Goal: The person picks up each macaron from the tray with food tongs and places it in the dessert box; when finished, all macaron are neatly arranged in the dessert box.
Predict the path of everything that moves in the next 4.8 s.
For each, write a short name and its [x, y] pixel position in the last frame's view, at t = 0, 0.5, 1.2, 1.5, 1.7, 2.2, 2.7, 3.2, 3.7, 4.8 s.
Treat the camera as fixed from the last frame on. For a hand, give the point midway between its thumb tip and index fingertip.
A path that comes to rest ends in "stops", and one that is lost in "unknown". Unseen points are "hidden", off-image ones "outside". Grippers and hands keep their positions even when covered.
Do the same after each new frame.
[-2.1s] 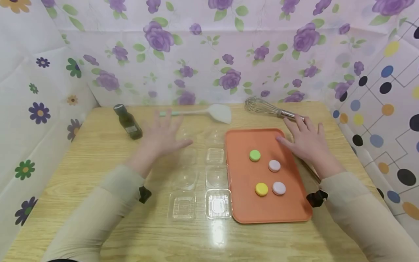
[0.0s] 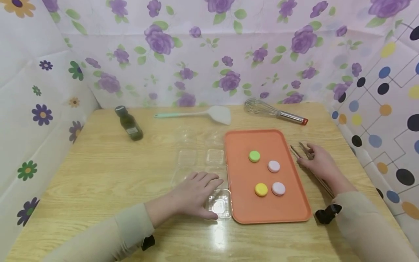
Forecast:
metal food tongs: [322, 180] [323, 178] [324, 187] [326, 188] [326, 188] [317, 185] [287, 186] [266, 193] [264, 194] [278, 191]
lavender macaron: [279, 188] [279, 188] [279, 188] [279, 188] [278, 188] [270, 184] [243, 189] [223, 199] [221, 202] [219, 205]
left hand: [218, 196] [216, 199] [214, 202] [214, 202] [214, 203] [213, 203] [213, 203] [212, 202] [212, 203] [212, 199]
right hand: [296, 150] [290, 158] [281, 182] [281, 188] [281, 189] [273, 185] [249, 189] [230, 197] [228, 200] [239, 191]

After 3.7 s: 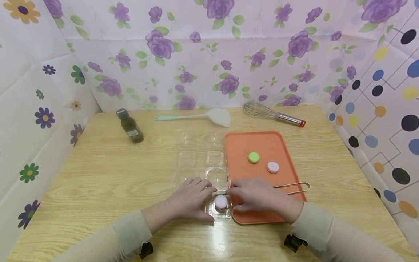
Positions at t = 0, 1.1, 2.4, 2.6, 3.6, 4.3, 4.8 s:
metal food tongs: [264, 193] [277, 189] [307, 184] [309, 184] [306, 185] [294, 171] [280, 158]
yellow macaron: [261, 190] [261, 190] [261, 190] [261, 190] [261, 189] [251, 171] [239, 157]
left hand: [213, 203] [212, 199] [210, 152] stops
right hand: [228, 200] [239, 191] [265, 183] [266, 184] [265, 189] [255, 173] [242, 158]

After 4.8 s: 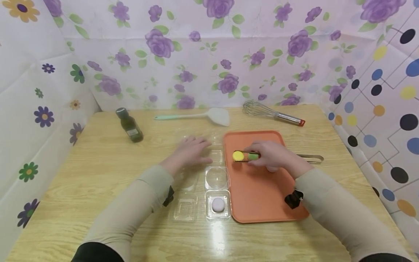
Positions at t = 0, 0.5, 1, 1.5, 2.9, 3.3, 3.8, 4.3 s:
metal food tongs: [279, 157] [260, 151] [253, 150] [252, 150] [285, 154] [295, 157] stops
yellow macaron: [238, 156] [222, 150] [216, 153] [214, 154] stops
left hand: [210, 151] [210, 151] [210, 150] [210, 151] [186, 150] [182, 150] stops
right hand: [242, 157] [226, 152] [221, 154] [221, 155] [247, 154] [256, 155] stops

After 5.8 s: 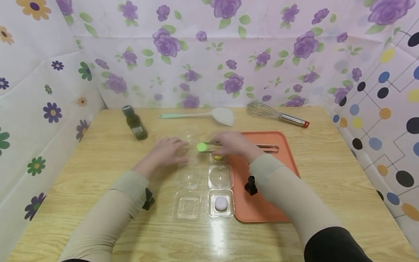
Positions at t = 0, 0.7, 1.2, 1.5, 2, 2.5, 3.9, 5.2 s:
metal food tongs: [239, 148] [229, 148] [226, 148] [226, 148] [239, 149] [291, 157] [319, 170] [240, 185]
green macaron: [202, 147] [193, 151] [191, 153] stops
pale pink macaron: [276, 167] [276, 167] [276, 167] [276, 167] [276, 167] [276, 167] [274, 164] [201, 194]
left hand: [187, 150] [187, 151] [187, 151] [187, 151] [190, 151] [191, 150] [179, 202] [182, 202]
right hand: [208, 149] [200, 151] [199, 154] [198, 154] [212, 151] [252, 155] [275, 166] [206, 193]

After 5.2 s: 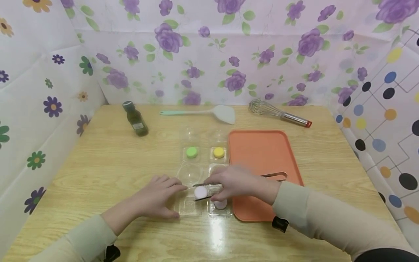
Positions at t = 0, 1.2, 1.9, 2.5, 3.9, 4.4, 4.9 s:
metal food tongs: [241, 184] [230, 192] [242, 190] [279, 184] [331, 178] [327, 176] [327, 176]
pale pink macaron: [201, 192] [191, 203] stops
left hand: [181, 200] [182, 201] [181, 201] [181, 200] [167, 166] [166, 143] [174, 120]
right hand: [206, 192] [197, 202] [205, 195] [240, 174] [298, 152] [293, 137] [277, 121]

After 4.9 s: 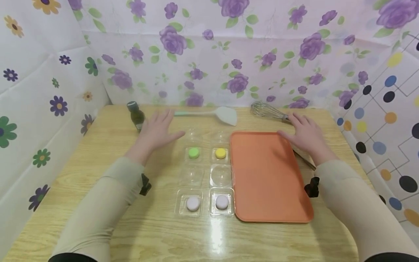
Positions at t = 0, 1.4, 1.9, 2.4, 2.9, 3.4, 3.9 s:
left hand: [177, 121] [208, 129] [212, 132] [214, 129] [215, 123] stops
right hand: [278, 122] [230, 132] [227, 134] [227, 131] [229, 125] [230, 119] [230, 119]

